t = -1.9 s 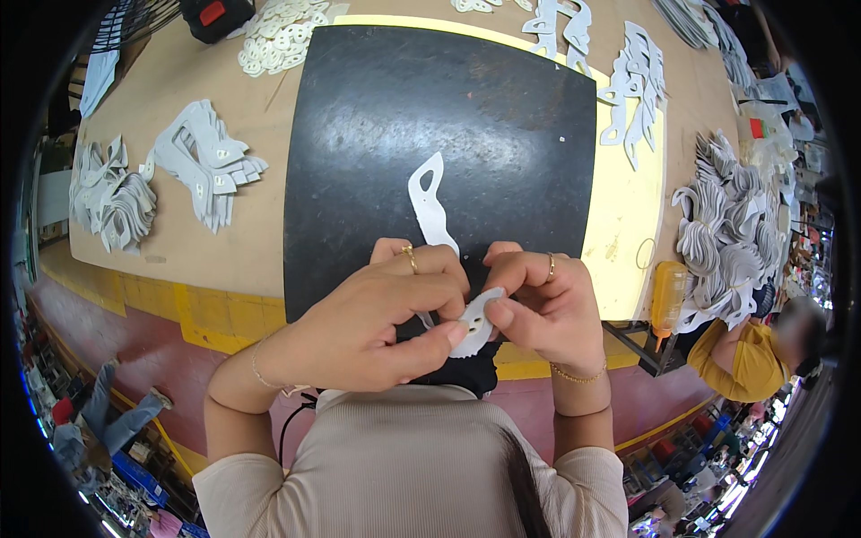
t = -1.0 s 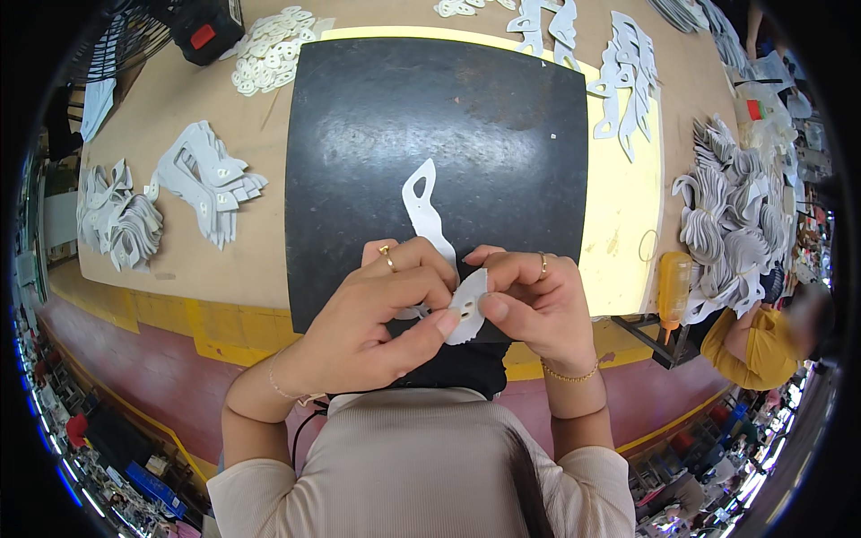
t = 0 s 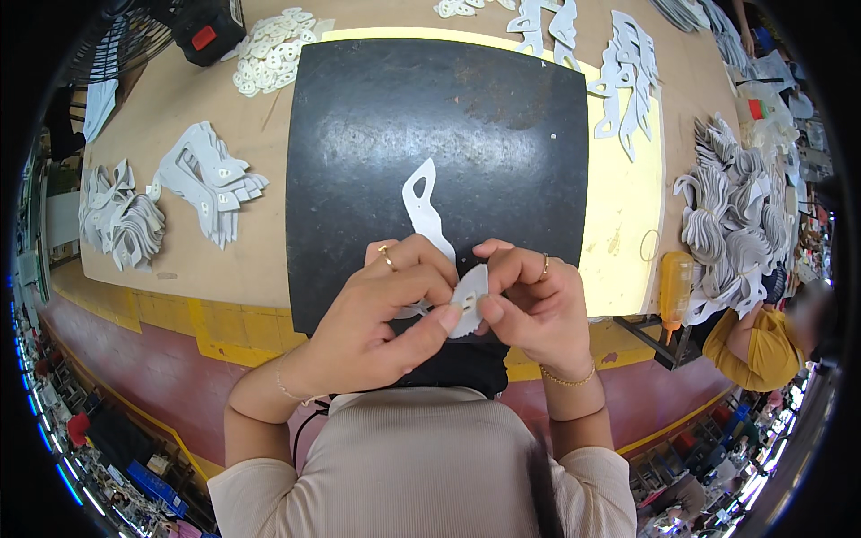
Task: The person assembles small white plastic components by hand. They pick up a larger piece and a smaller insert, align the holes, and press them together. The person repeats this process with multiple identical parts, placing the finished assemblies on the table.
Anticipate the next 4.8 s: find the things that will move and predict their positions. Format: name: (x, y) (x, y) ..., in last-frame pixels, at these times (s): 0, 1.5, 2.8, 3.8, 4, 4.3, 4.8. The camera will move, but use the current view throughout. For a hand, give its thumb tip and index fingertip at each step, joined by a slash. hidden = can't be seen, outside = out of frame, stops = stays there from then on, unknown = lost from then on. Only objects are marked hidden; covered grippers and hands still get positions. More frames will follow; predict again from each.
grey U-shaped wavy piece: (444, 256) (442, 265) (438, 252) (438, 256) (435, 249) (436, 266) (410, 303)
small white two-hole insert: (468, 303) (433, 261) (429, 270) (433, 278) (432, 270) (380, 280) (346, 230)
left hand: (450, 317)/(447, 311) (413, 271)/(423, 270) (414, 285)/(416, 277) (421, 293)/(420, 279) (423, 288)/(419, 278) (373, 292)/(359, 292) (349, 255)/(328, 223)
right hand: (475, 306)/(491, 296) (704, 481)/(644, 505) (426, 296)/(435, 275) (428, 291)/(434, 270) (423, 286)/(433, 273) (435, 261)/(456, 227) (428, 237)/(437, 213)

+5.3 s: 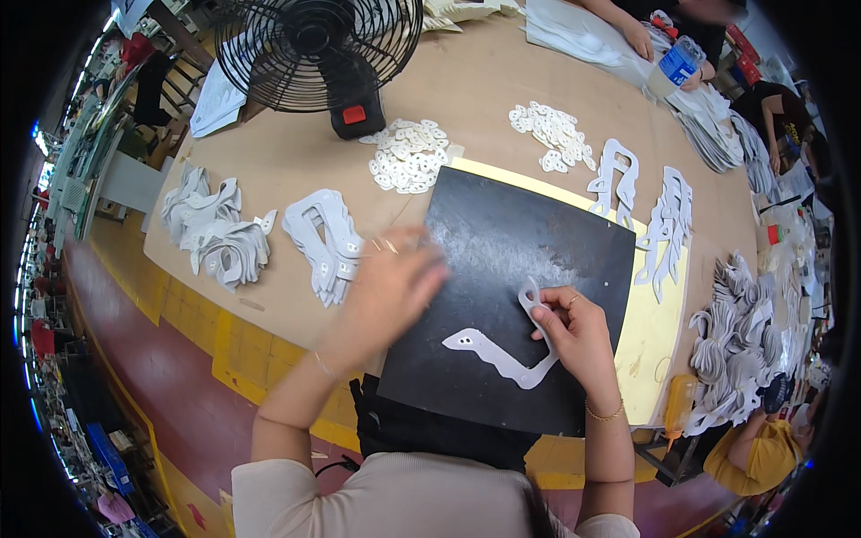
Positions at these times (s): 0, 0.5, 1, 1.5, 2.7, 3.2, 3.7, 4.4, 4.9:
grey U-shaped wavy piece: (518, 373) (519, 373) (519, 374) (515, 373) (524, 376) (527, 381) (544, 360) (546, 348) (547, 348)
small white two-hole insert: hidden hidden hidden hidden (499, 195) (514, 314) stops
left hand: (439, 277)/(436, 253) (430, 156)/(417, 152) (476, 153)/(467, 142) (539, 169)/(533, 154) (495, 203)/(491, 203) (496, 300)/(511, 289) (488, 376)/(502, 341) (485, 371)/(504, 351) (484, 372)/(504, 353)
right hand: (536, 309)/(534, 300) (529, 307)/(529, 298) (524, 306)/(525, 298) (520, 306)/(522, 298) (542, 309)/(535, 305) (541, 334)/(538, 326) (526, 321)/(529, 312) stops

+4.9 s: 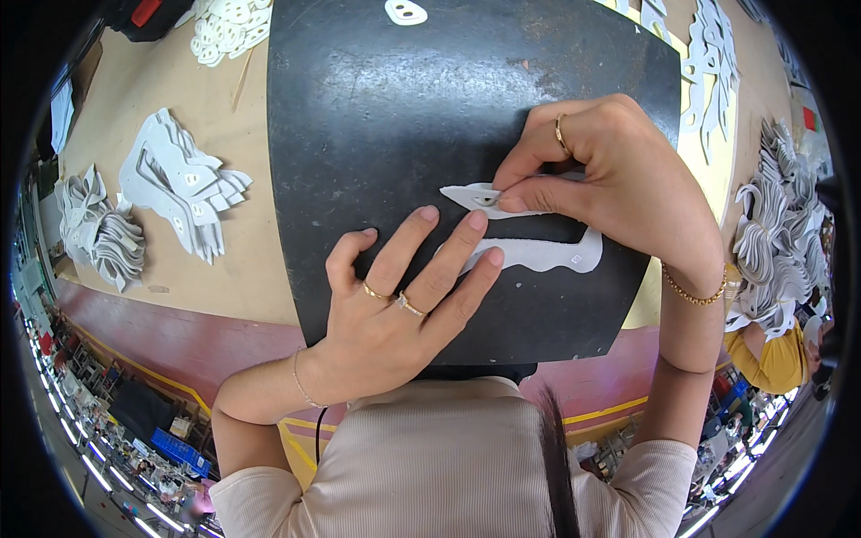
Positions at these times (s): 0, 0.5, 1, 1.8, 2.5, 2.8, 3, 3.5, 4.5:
grey U-shaped wavy piece: (552, 253) (552, 252) (551, 253) (550, 254) (544, 249) (550, 248) (556, 246) (555, 246) (503, 311)
small white two-hole insert: (484, 199) (484, 199) (484, 199) (485, 205) (484, 197) (481, 196) (485, 195) (484, 196) (500, 283)
left hand: (452, 290)/(479, 258) (443, 289)/(483, 260) (446, 286)/(489, 257) (490, 281)/(503, 272) (488, 289)/(503, 264) (487, 275)/(524, 256) (493, 272)/(521, 258) (490, 275)/(507, 267) (470, 294)/(479, 273)

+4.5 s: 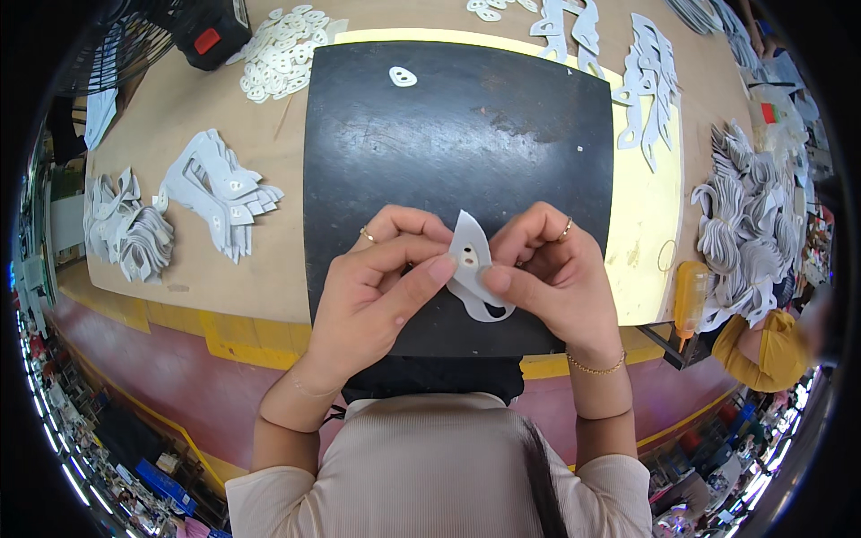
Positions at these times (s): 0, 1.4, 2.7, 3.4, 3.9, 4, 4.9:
grey U-shaped wavy piece: (474, 282) (450, 282) (463, 296) (464, 334) (458, 339) (462, 339) (435, 348)
small white two-hole insert: (468, 257) (442, 293) (458, 278) (476, 296) (477, 301) (477, 302) (481, 309)
left hand: (447, 269)/(454, 258) (433, 294)/(429, 282) (438, 286)/(441, 270) (460, 301)/(466, 293) (465, 310)/(465, 308) (462, 310)/(460, 304) (472, 311)/(468, 317)
right hand: (484, 270)/(490, 254) (456, 303)/(478, 308) (457, 291)/(471, 291) (502, 299)/(492, 279) (500, 299)/(502, 293) stops

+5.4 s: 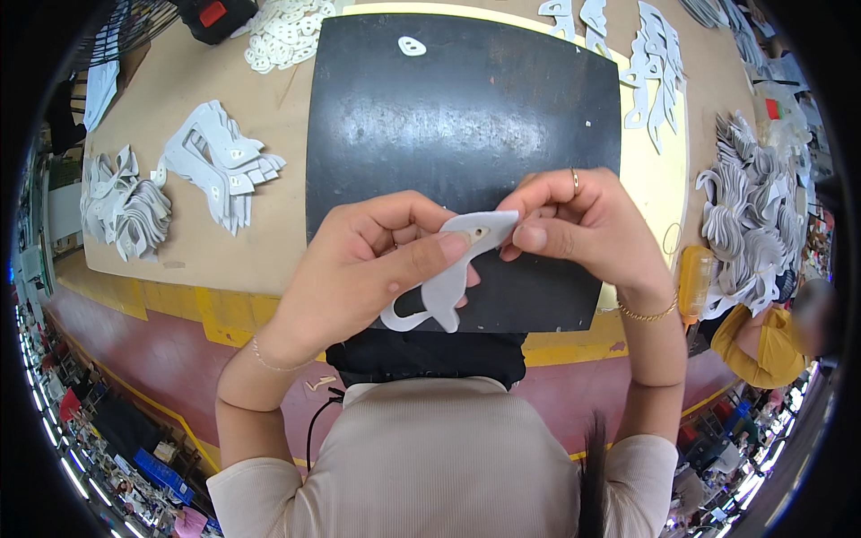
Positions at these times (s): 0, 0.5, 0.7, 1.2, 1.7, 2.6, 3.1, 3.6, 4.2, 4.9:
grey U-shaped wavy piece: (447, 280) (475, 270) (475, 269) (476, 270) (481, 276) (482, 281) (482, 285) (481, 285) (481, 290) (478, 309)
small white two-hole insert: (476, 234) (469, 236) (469, 237) (472, 242) (480, 244) (481, 246) (482, 255) (482, 253) (484, 255) (485, 276)
left hand: (463, 243)/(465, 244) (455, 232)/(471, 236) (452, 235)/(466, 240) (456, 244)/(458, 248) (459, 243)/(461, 253) (463, 245)/(462, 258) (467, 259)/(462, 258) (468, 262)/(463, 262) (467, 264)/(467, 263) (472, 278)/(473, 282)
right hand: (508, 238)/(499, 223) (496, 236)/(488, 226) (497, 244)/(499, 237) (485, 254)/(498, 244) (490, 257)/(501, 245) (483, 268)/(502, 251) (486, 271)/(498, 254) (485, 269)/(492, 255) (481, 277)/(491, 264) (498, 284)/(496, 268)

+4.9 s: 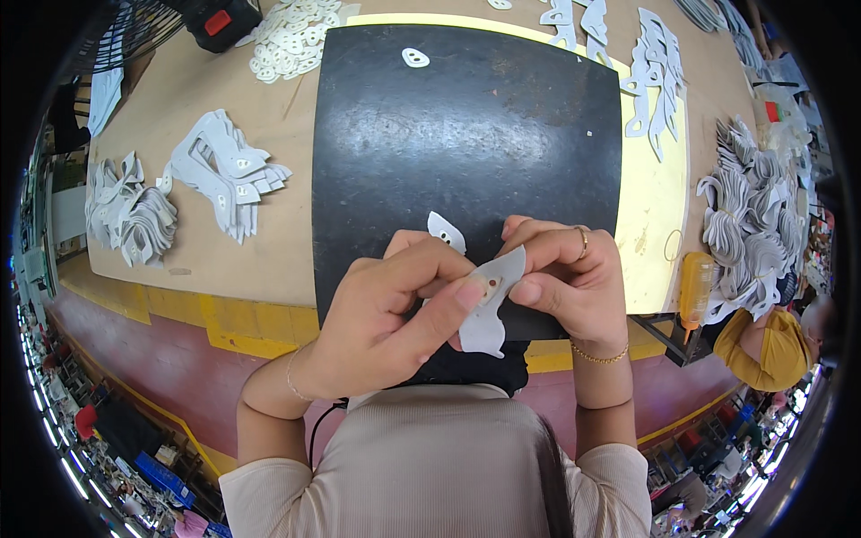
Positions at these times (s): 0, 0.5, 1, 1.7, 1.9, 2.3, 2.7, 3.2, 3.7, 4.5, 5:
grey U-shaped wavy piece: (482, 319) (486, 324) (464, 348) (463, 357) (471, 293) (448, 293) (454, 308) (456, 322) (450, 325) (486, 289) (471, 261)
small white two-hole insert: (488, 286) (493, 294) (488, 312) (491, 319) (500, 296) (489, 297) (494, 319) (499, 329) (490, 336) (505, 303) (532, 245)
left hand: (476, 289)/(476, 292) (485, 302)/(478, 305) (484, 311)/(465, 321) (488, 322)/(463, 328) (487, 308)/(482, 305) (475, 323)/(477, 312) (479, 350)/(472, 332) (475, 366)/(458, 341) (468, 370)/(451, 343) (486, 312)/(486, 301) (469, 276)/(457, 270)
right hand: (500, 295)/(499, 279) (504, 296)/(508, 285) (514, 305)/(497, 294) (506, 309)/(511, 307) (519, 291)/(528, 292) (523, 303)/(507, 289) (517, 331)/(516, 316) (518, 331)/(518, 329) (510, 334)/(509, 334) (519, 301)/(512, 286) (481, 277)/(489, 263)

